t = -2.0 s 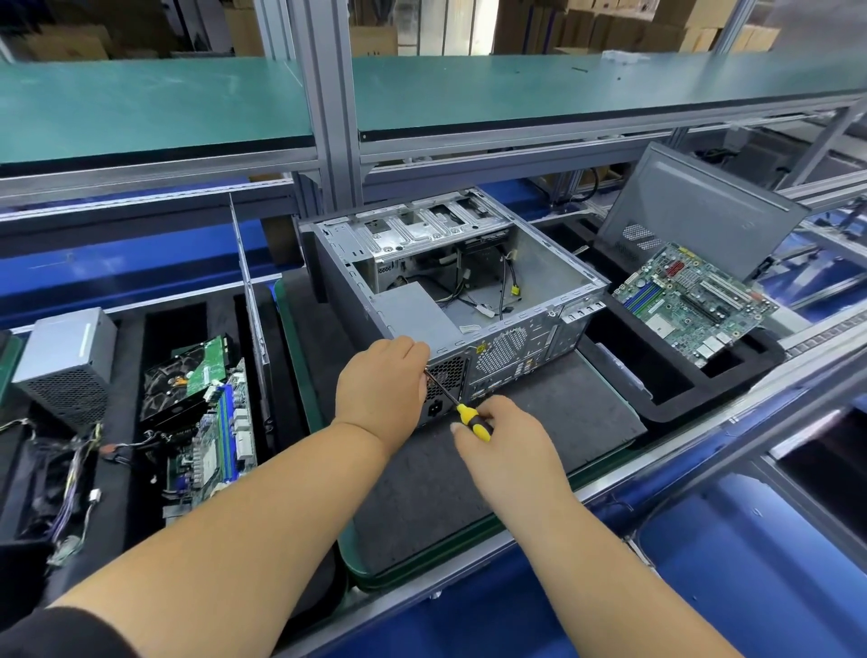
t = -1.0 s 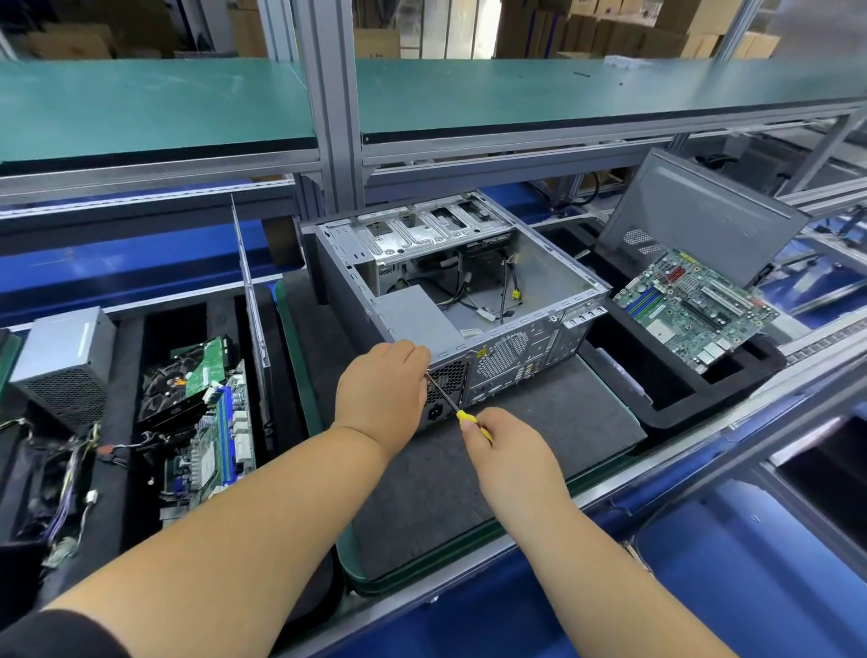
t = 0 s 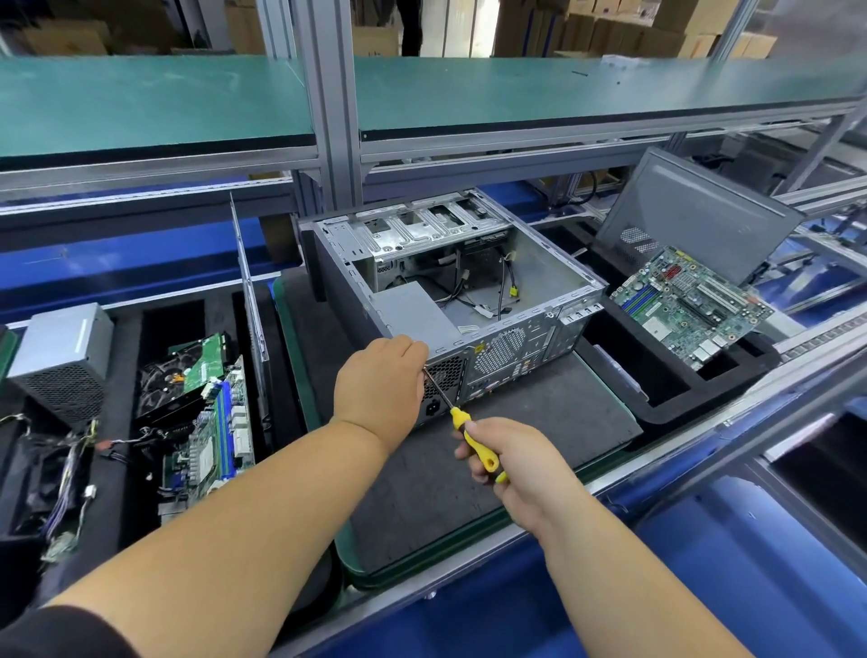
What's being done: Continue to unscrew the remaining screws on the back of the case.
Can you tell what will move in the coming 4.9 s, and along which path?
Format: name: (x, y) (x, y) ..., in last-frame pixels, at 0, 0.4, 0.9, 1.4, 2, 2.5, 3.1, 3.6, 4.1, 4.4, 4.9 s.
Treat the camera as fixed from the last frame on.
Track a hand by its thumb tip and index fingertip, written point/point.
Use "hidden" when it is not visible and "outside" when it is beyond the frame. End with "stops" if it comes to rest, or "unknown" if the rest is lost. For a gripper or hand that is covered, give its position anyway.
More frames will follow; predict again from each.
right hand: (468, 426)/(455, 436) (475, 409)/(445, 438) (464, 410)/(468, 432) (458, 412)/(468, 398) (472, 421)/(459, 430) (471, 409)/(445, 433) (468, 407)/(452, 430) (462, 409)/(469, 421) (463, 407)/(467, 392) (480, 414)/(474, 420) (464, 415)/(444, 435)

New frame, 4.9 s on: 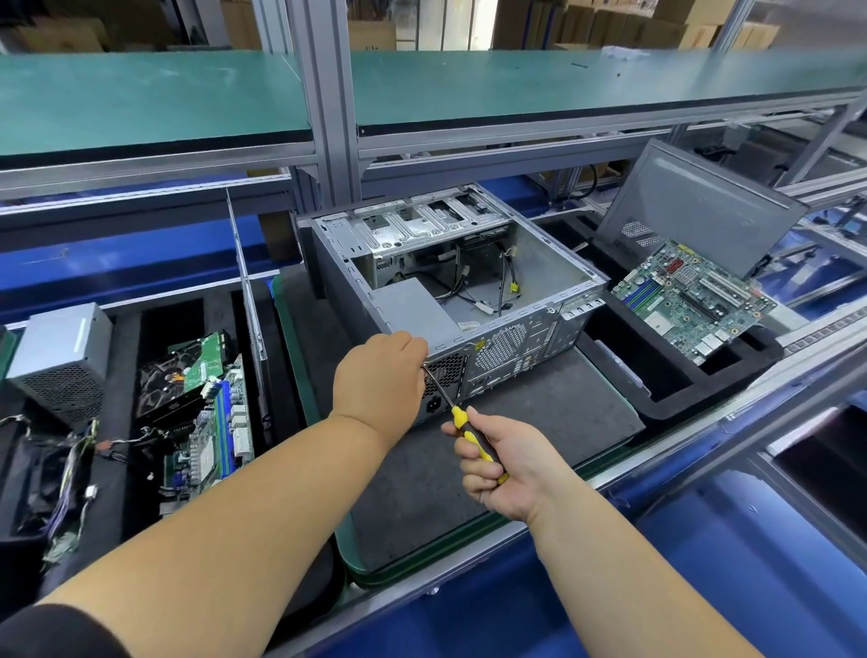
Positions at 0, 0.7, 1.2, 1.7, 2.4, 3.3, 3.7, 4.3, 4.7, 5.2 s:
right hand: (464, 412)/(444, 432) (455, 403)/(468, 404) (479, 407)/(473, 438) (464, 415)/(445, 436) (459, 414)/(468, 412) (465, 412)/(443, 436) (465, 405)/(454, 436) (465, 415)/(476, 406) (474, 402)/(472, 436) (467, 409)/(450, 436)

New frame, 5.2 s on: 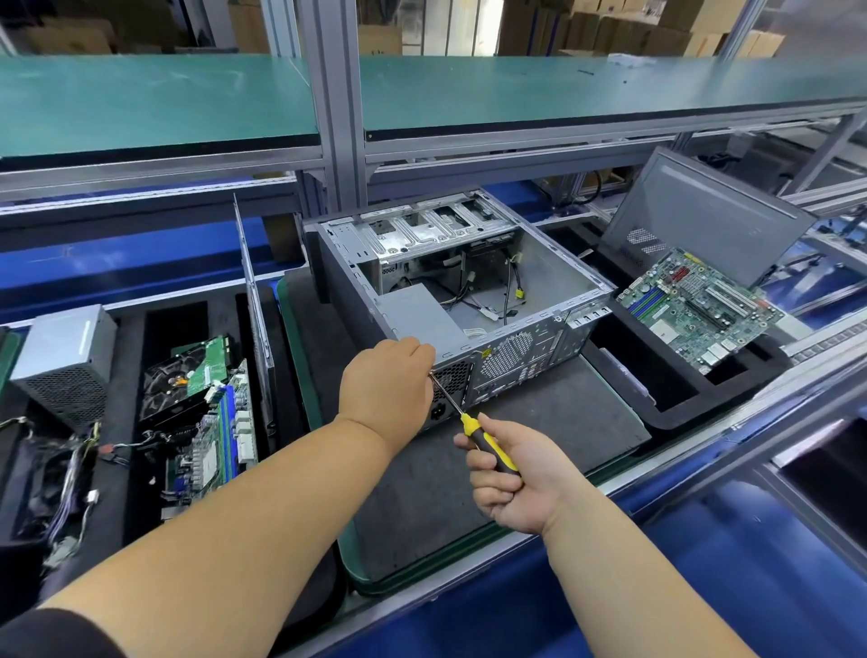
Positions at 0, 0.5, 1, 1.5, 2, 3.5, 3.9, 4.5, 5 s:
left hand: (424, 367)/(423, 361) (424, 374)/(421, 366) (423, 384)/(426, 366) (417, 396)/(431, 408) (448, 378)/(452, 391) (432, 380)/(441, 377) (432, 380)/(442, 376) (443, 376)/(447, 384) (439, 381)/(447, 378)
right hand: (473, 419)/(456, 446) (468, 412)/(484, 446) (469, 420)/(480, 417) (482, 422)/(469, 426) (455, 435)/(463, 424) (476, 434)/(455, 442) (470, 430)/(463, 427) (454, 439)/(463, 417) (467, 428)/(449, 443)

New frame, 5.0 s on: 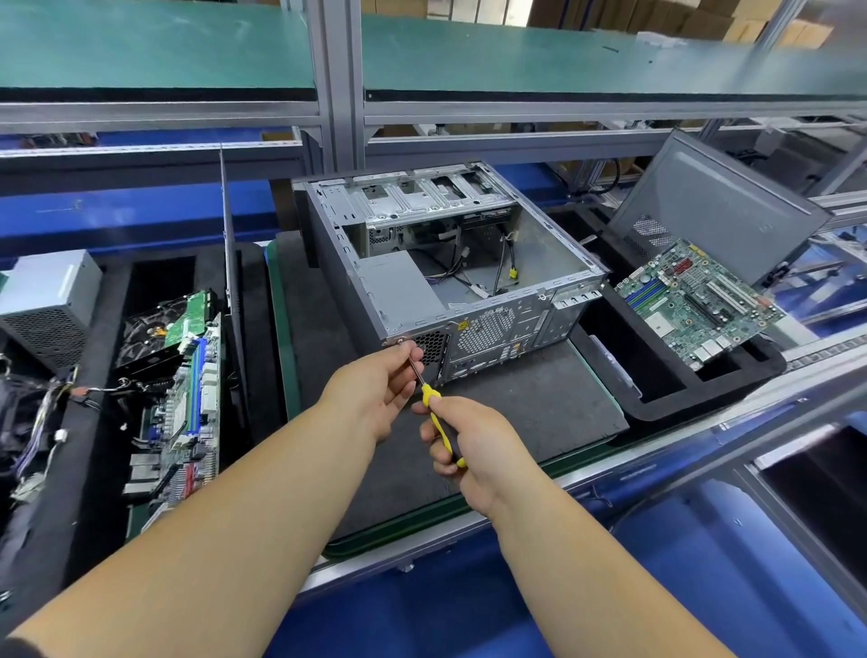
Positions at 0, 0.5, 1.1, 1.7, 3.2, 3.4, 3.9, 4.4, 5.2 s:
yellow and black screwdriver: (431, 399) (436, 403) (459, 406) (530, 330) (651, 294) (696, 300) (689, 291) (635, 278) (516, 289)
left hand: (409, 348)/(417, 346) (409, 347)/(419, 347) (406, 339)/(423, 348) (482, 334)/(490, 359) (564, 300)/(574, 319) (618, 308)/(628, 326) (638, 293)/(652, 305) (582, 285)/(586, 281) (443, 347)/(416, 269)
right hand: (431, 397)/(412, 410) (437, 406)/(419, 416) (459, 408)/(445, 416) (482, 349)/(487, 332) (619, 298)/(620, 306) (667, 309)/(668, 311) (665, 300)/(663, 295) (605, 293)/(603, 287) (493, 304)/(492, 308)

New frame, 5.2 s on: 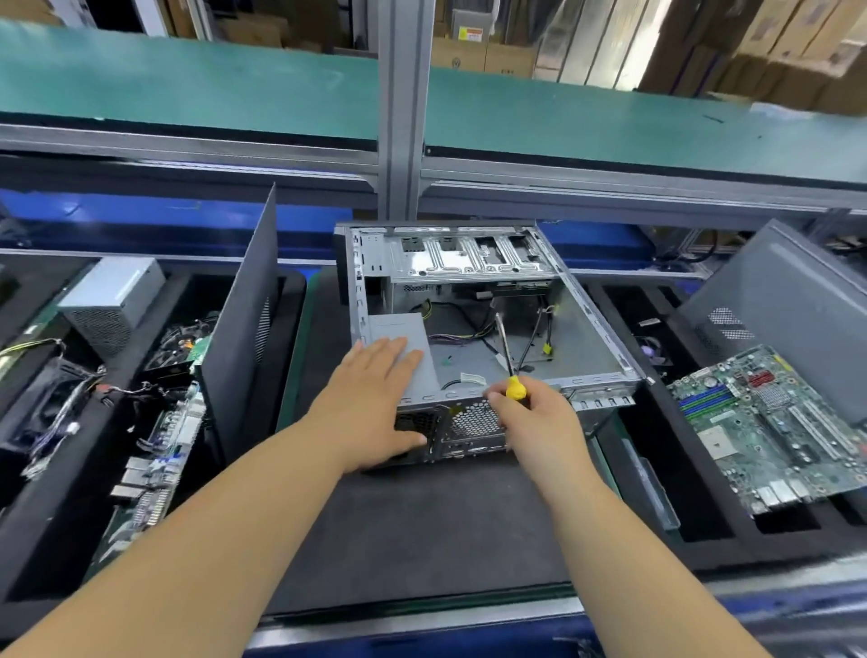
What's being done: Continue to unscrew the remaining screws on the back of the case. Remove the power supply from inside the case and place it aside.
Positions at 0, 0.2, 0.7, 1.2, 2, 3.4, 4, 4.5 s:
yellow and black screwdriver: (515, 387) (527, 394) (565, 419) (670, 437) (706, 456) stops
left hand: (429, 429)/(419, 339) (412, 417)/(420, 337) (410, 418)/(419, 336) (542, 424)/(549, 363) (669, 424)/(680, 396) (400, 396)/(415, 344) (377, 413)/(391, 344) (372, 412)/(389, 346)
right hand: (492, 394)/(489, 399) (506, 401)/(502, 410) (541, 425)/(538, 431) (667, 439)/(665, 441) (707, 462)/(717, 464) (494, 370)/(490, 353) (430, 414)/(408, 344) (436, 414)/(410, 345)

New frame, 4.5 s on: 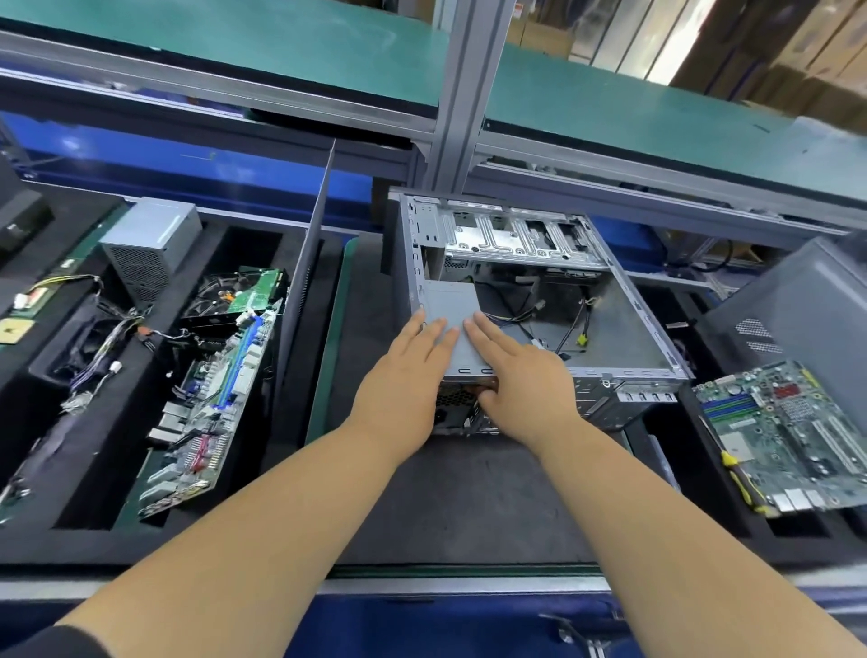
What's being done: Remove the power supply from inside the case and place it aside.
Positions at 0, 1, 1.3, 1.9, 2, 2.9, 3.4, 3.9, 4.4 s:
gray metal power supply: (454, 326) (453, 316) (448, 308) stops
left hand: (427, 381)/(452, 317) (422, 380)/(449, 317) (411, 368)/(439, 308) (447, 308)/(432, 262) (450, 304)/(425, 258) (451, 296)/(425, 252) (454, 295)/(403, 234) (444, 295)/(410, 284) (459, 298)/(405, 288)
right hand: (486, 390)/(468, 319) (473, 382)/(472, 311) (455, 378)/(462, 305) (470, 301)/(470, 280) (466, 300)/(467, 284) (464, 309)/(454, 292) (461, 302)/(453, 278) (450, 302)/(450, 277) (458, 306)/(451, 288)

